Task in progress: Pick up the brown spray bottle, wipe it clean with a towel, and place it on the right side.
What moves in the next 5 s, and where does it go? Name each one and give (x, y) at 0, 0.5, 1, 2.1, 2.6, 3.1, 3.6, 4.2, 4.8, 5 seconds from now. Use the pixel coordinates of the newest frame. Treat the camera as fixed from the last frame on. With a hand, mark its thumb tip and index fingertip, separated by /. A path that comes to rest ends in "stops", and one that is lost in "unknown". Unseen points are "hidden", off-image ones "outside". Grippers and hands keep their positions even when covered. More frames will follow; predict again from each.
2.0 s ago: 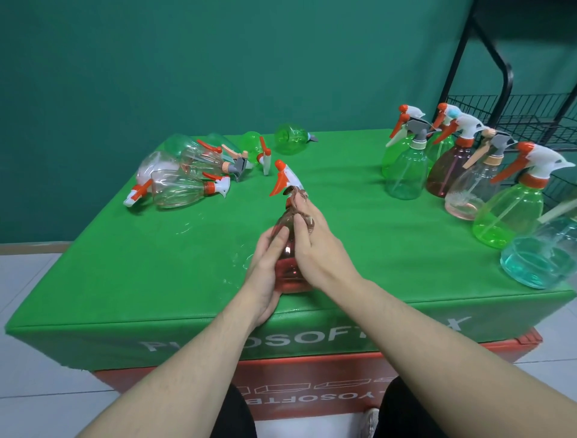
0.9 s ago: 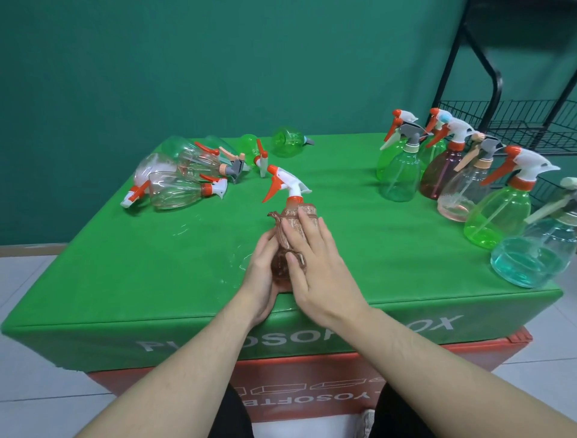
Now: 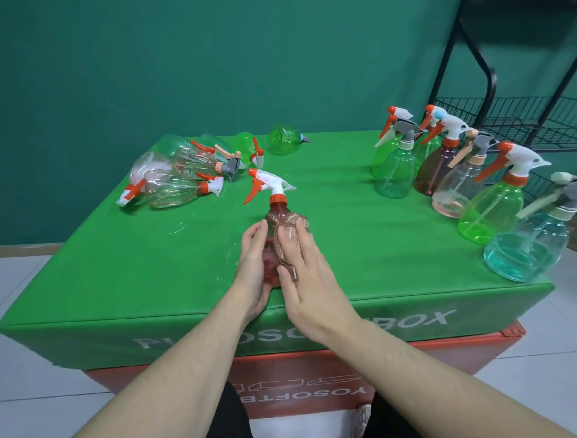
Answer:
brown spray bottle with white and orange trigger: (275, 237) (275, 232) (278, 241) (310, 241) (332, 214) (344, 200) (358, 206) (374, 184) (415, 177) (421, 180)
brown striped towel: (288, 240) (287, 242) (289, 215) (328, 218) (359, 211) (363, 251) (380, 251) (407, 238) (435, 243) (436, 244)
left hand: (267, 224)/(273, 224) (263, 228)/(294, 233) (279, 229)/(285, 222) (318, 225)/(326, 226) (354, 222)/(337, 207) (381, 204)/(346, 196) (386, 223)/(354, 199) (399, 206)/(364, 176) (437, 196)/(403, 168) (441, 199)/(409, 173)
right hand: (281, 267)/(280, 226) (278, 270)/(273, 230) (286, 214)/(280, 192) (323, 222)/(322, 190) (364, 199)/(332, 207) (373, 218)/(343, 204) (398, 221)/(363, 208) (433, 210)/(403, 211) (438, 224)/(442, 228) (437, 224)/(441, 226)

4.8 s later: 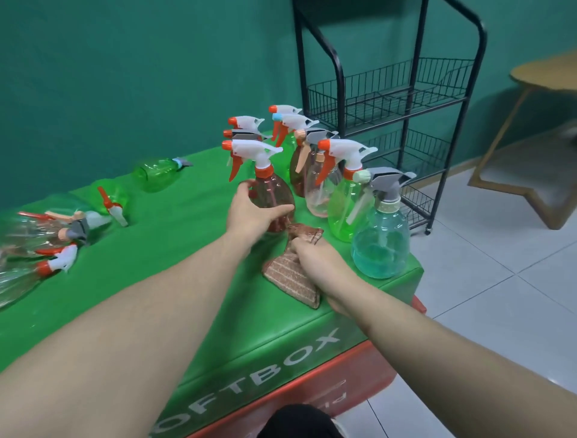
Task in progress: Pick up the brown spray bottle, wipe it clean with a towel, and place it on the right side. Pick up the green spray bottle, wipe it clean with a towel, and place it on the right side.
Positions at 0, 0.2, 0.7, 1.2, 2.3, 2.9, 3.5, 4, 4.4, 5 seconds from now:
brown striped towel: (292, 267) (295, 267) (275, 279) (184, 293) (179, 208) (185, 208) (199, 242) (198, 292) (185, 327) (178, 335)
green spray bottle with grey and blue trigger: (158, 172) (158, 172) (158, 172) (158, 172) (164, 169) (159, 185) (164, 223) (135, 279) (97, 304) (103, 344)
left hand: (294, 206)/(259, 183) (303, 206)/(269, 185) (263, 206)/(244, 199) (147, 271)/(144, 253) (166, 185)/(159, 157) (155, 206)/(149, 170) (167, 243)/(156, 211) (131, 309)/(131, 259) (105, 344)/(86, 276) (105, 380)/(106, 299)
right hand: (293, 244)/(293, 249) (293, 243)/(294, 247) (275, 252)/(279, 255) (186, 267)/(182, 273) (179, 192)/(178, 199) (186, 191)/(185, 197) (196, 219)/(194, 224) (196, 264)/(195, 271) (181, 297)/(184, 303) (179, 300)/(172, 309)

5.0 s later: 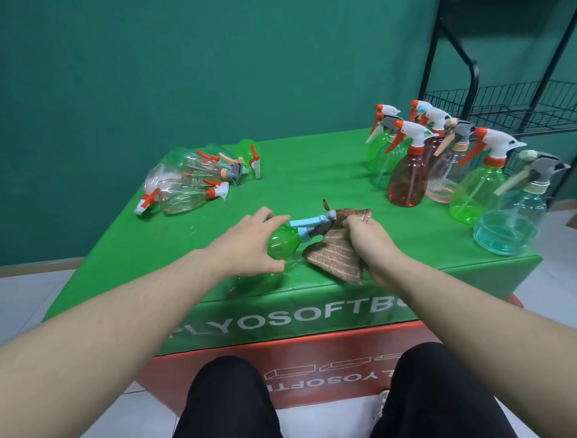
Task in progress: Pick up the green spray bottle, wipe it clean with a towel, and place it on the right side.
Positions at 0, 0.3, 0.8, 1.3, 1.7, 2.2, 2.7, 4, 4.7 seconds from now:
brown striped towel: (338, 247) (329, 249) (327, 244) (334, 243) (332, 238) (329, 239) (344, 239) (325, 241) (299, 223)
green spray bottle with grey and blue trigger: (280, 242) (281, 241) (281, 240) (282, 240) (284, 238) (283, 233) (273, 234) (264, 242) (265, 244)
left hand: (286, 263)/(289, 212) (292, 261)/(291, 215) (291, 262)/(287, 214) (287, 263)/(295, 217) (290, 260)/(295, 217) (288, 253)/(289, 210) (279, 259)/(275, 209) (275, 261)/(272, 217) (276, 261)/(273, 219)
right hand: (345, 223)/(339, 228) (338, 221)/(324, 229) (341, 213)/(319, 216) (349, 213)/(323, 216) (347, 210)/(322, 213) (352, 215)/(325, 216) (349, 220)/(338, 225) (321, 228)/(313, 239) (299, 227)/(284, 209)

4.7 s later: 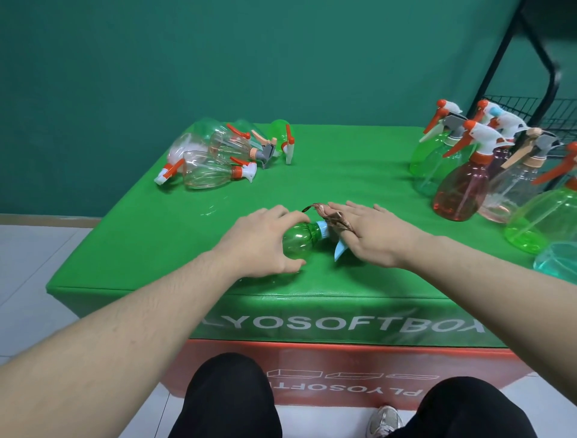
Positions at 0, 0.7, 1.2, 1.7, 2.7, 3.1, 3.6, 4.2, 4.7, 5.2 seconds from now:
brown striped towel: (337, 221) (348, 240) (341, 229) (337, 239) (356, 243) (365, 227) (354, 246) (378, 231) (371, 217) (378, 217)
green spray bottle with grey and blue trigger: (298, 239) (301, 237) (299, 237) (299, 237) (294, 222) (319, 225) (318, 217) (341, 233) stops
left hand: (307, 260)/(309, 213) (312, 252)/(310, 208) (303, 259)/(306, 207) (297, 266)/(300, 203) (302, 246)/(289, 193) (333, 249)/(315, 192) (335, 239)/(310, 188) (347, 231)/(335, 203) (346, 225)/(342, 199) (345, 222)/(343, 194)
right hand: (338, 226)/(322, 203) (354, 271)/(333, 238) (343, 256)/(331, 221) (338, 260)/(323, 232) (360, 249)/(353, 253) (370, 201)/(357, 213) (366, 221)/(348, 226) (387, 214)/(373, 215) (374, 195)/(356, 196) (373, 193)/(357, 211)

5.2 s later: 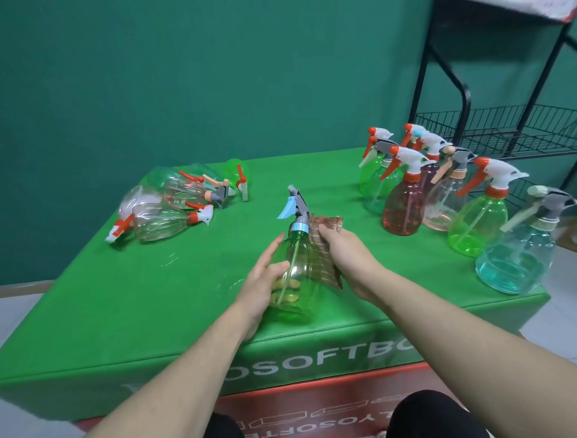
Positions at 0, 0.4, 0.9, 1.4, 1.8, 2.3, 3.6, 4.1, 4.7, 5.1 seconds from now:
brown striped towel: (325, 248) (322, 229) (287, 230) (286, 237) (280, 230) (271, 244) (265, 234) (269, 265) (260, 253) (256, 226)
green spray bottle with grey and blue trigger: (295, 269) (293, 270) (283, 273) (288, 276) (279, 267) (271, 273) (268, 270) (260, 258) (259, 261) (266, 263)
left hand: (293, 258)/(289, 231) (301, 257)/(288, 244) (294, 266)/(282, 245) (297, 259)/(287, 247) (278, 258)/(280, 248) (258, 243)/(267, 244) (257, 248)/(265, 245) (250, 242)/(261, 248) (238, 244)/(275, 247) (256, 249)/(261, 242)
right hand: (316, 225)/(304, 245) (330, 213)/(315, 210) (288, 245)/(277, 233) (294, 250)/(278, 238) (285, 245)/(271, 220) (279, 266)/(259, 245) (272, 243)/(263, 230) (269, 297)/(260, 266) (257, 265)/(255, 244) (261, 227)/(261, 220)

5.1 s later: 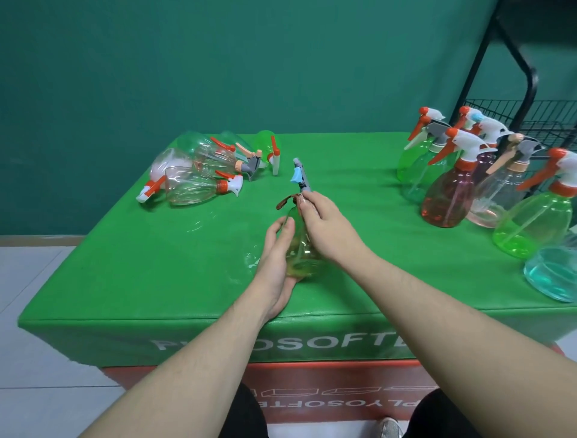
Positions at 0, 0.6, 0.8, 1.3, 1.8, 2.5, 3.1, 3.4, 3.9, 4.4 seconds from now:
brown striped towel: (294, 200) (303, 244) (309, 247) (303, 208) (301, 218) (310, 249) (306, 214) (301, 231) (306, 257) (303, 239)
green spray bottle with grey and blue trigger: (300, 238) (296, 229) (302, 226) (303, 235) (299, 238) (303, 230) (296, 235) (293, 235) stops
left hand: (294, 223)/(296, 217) (296, 224)/(288, 216) (304, 229)/(297, 216) (309, 235)/(303, 221) (299, 232)/(300, 221) (304, 229)/(295, 217) (304, 234)/(299, 214) (293, 229)/(294, 220) (300, 223)/(287, 216) (296, 228)/(295, 217)
right hand: (300, 201)/(298, 194) (303, 265)/(300, 231) (307, 270)/(305, 232) (308, 211)/(304, 197) (306, 231)/(301, 213) (306, 268)/(300, 250) (302, 223)/(296, 194) (303, 239)/(293, 216) (313, 287)/(295, 248) (303, 246)/(297, 216)

